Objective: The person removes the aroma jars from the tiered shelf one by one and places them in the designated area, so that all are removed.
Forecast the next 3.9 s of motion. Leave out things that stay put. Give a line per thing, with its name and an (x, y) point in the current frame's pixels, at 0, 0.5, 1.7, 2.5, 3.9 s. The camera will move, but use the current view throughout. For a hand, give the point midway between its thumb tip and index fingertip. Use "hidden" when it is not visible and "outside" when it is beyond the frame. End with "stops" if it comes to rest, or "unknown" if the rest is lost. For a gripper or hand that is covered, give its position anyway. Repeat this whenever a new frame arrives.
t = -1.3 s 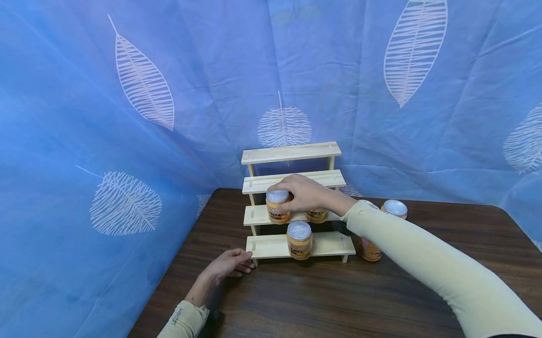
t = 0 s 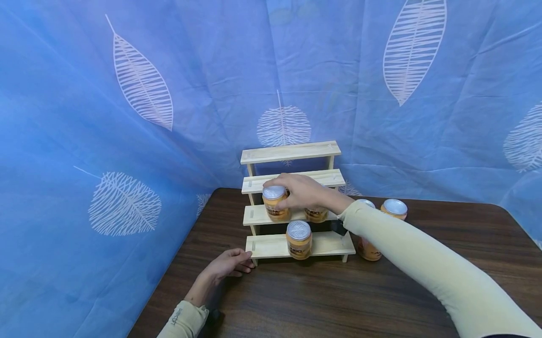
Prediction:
orange aroma jar with silver lid: (276, 204) (278, 188) (334, 176) (383, 183) (415, 230)
right hand: (276, 196) (277, 180) (336, 166) (388, 175) (419, 222)

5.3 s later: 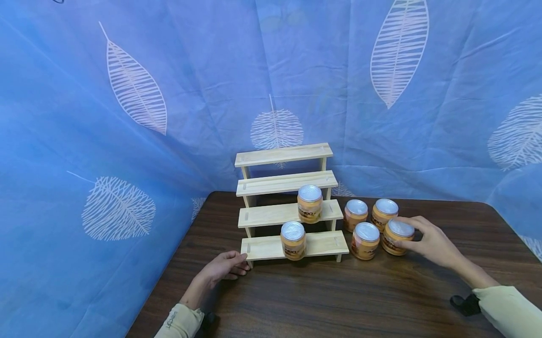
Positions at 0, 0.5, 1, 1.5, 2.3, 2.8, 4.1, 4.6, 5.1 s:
right hand: (401, 231) (400, 231) (400, 231) (401, 228) (394, 201) (365, 188) (319, 187) (313, 193) (310, 199)

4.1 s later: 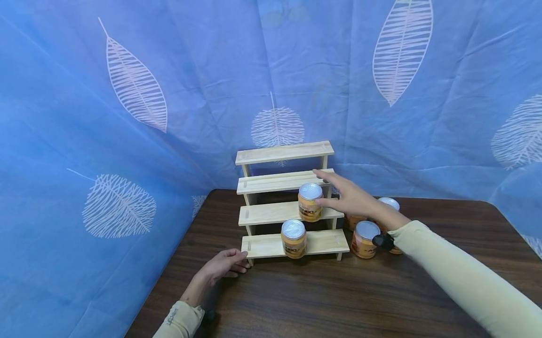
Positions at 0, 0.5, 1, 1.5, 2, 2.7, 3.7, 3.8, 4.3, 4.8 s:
orange aroma jar with silver lid: (310, 203) (310, 203) (310, 204) (310, 204) (312, 203) (317, 202) (350, 221) (351, 224) (364, 249) (372, 266)
right hand: (320, 185) (314, 192) (311, 197) (312, 197) (311, 197) (318, 196) (352, 214) (355, 217) (367, 241) (374, 258)

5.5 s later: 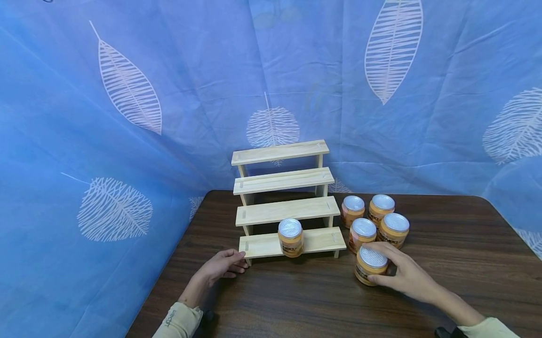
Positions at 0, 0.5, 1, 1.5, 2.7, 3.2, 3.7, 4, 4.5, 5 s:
right hand: (372, 261) (371, 261) (371, 259) (374, 256) (334, 205) (307, 208) (297, 215) (295, 220) (295, 228) (294, 236)

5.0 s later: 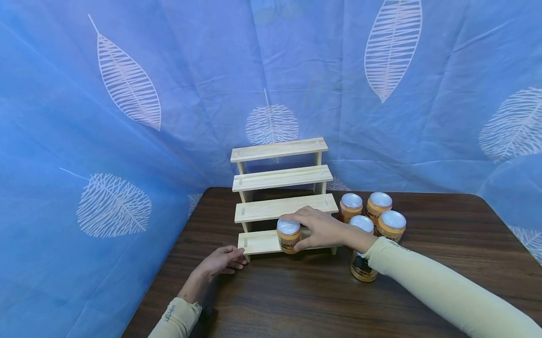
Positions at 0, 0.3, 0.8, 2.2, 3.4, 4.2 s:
orange aroma jar with silver lid: (289, 236) (290, 235) (289, 236) (313, 208) (385, 209) (410, 242)
right hand: (293, 232) (288, 232) (288, 232) (315, 202) (389, 203) (413, 237)

